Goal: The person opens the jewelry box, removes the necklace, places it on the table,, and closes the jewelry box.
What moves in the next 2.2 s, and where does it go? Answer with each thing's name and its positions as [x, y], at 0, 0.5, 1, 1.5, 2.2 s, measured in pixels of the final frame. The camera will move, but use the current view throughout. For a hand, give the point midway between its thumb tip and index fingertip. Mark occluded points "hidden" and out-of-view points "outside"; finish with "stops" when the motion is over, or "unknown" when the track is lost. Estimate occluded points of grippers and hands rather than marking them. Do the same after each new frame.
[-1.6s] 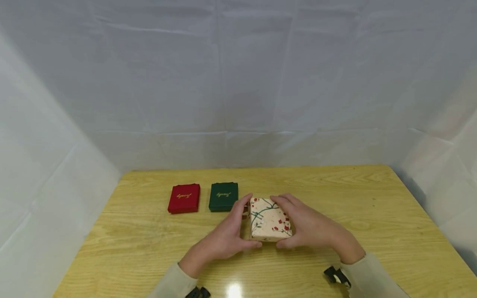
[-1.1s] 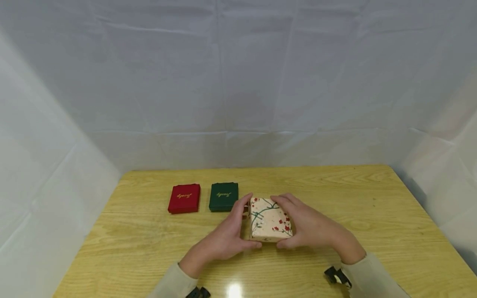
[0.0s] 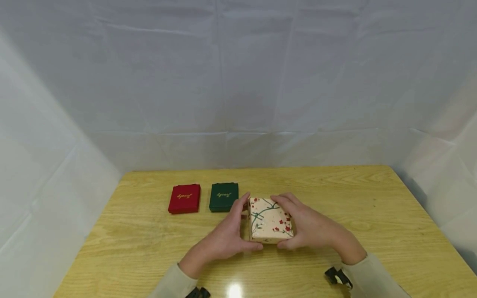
floral box lid: [271, 218] [270, 218] [271, 215] [280, 214] [305, 217]
cream jewelry box base: [268, 242] [267, 241] [266, 241] [260, 238] [260, 229]
silver necklace: hidden hidden hidden [253, 213] [260, 227]
left hand: [249, 215] [249, 214] [249, 214] [246, 217] [243, 223]
right hand: [266, 218] [265, 217] [266, 217] [275, 214] [298, 214]

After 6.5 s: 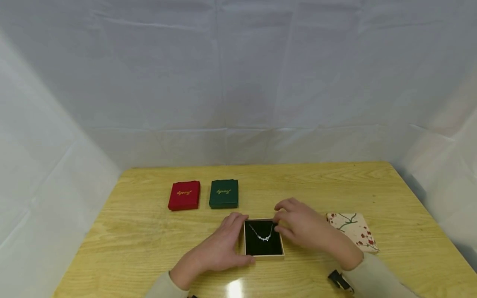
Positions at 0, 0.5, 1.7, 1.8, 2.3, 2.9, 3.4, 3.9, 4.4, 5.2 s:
black foam insert: [263, 238] [263, 238] [263, 238] [263, 238] [263, 237] [263, 236] [263, 228] stops
silver necklace: [264, 238] [264, 238] [264, 238] [264, 238] [264, 238] [264, 240] [264, 230] [265, 226] stops
left hand: [246, 233] [246, 233] [245, 233] [245, 233] [245, 233] [245, 233] [246, 235] [245, 232] [243, 215] [248, 219]
right hand: [268, 224] [268, 225] [270, 225] [271, 226] [266, 223] [264, 220] [265, 211] [266, 207] stops

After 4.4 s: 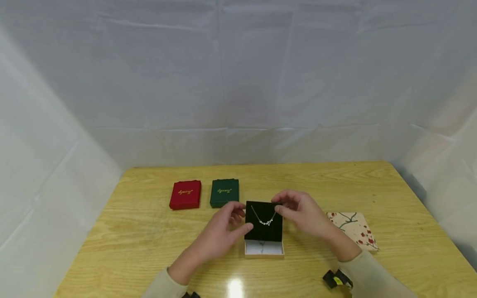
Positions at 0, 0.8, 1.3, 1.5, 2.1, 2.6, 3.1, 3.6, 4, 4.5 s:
silver necklace: [265, 223] [266, 224] [264, 223] [264, 224] [262, 225] [259, 224] [259, 223] [257, 218] [256, 211] [254, 208]
right hand: [267, 204] [267, 204] [265, 207] [262, 215] [256, 225] [254, 226] [256, 224] [252, 217] [253, 207] [249, 202]

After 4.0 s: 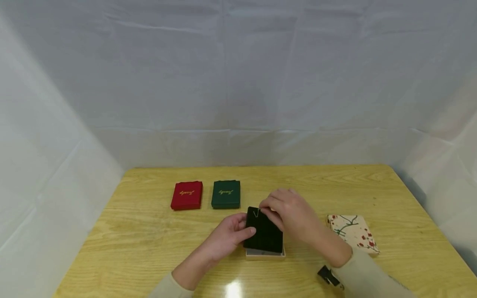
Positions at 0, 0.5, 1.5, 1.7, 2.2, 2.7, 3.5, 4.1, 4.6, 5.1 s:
silver necklace: [257, 213] [255, 209] [255, 199] [256, 199] [259, 198] [263, 197] [270, 197] [272, 196] [274, 195] [276, 194]
right hand: [254, 208] [250, 203] [250, 197] [251, 196] [253, 195] [257, 195] [264, 195] [267, 194] stops

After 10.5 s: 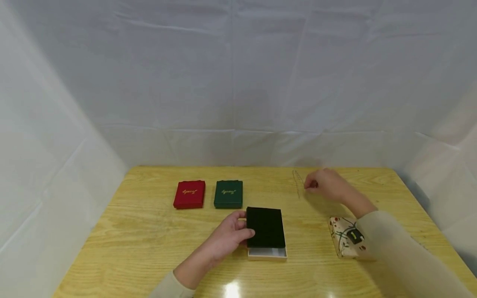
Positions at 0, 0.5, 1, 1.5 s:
right hand: [297, 189] [295, 197] [302, 198] [302, 202]

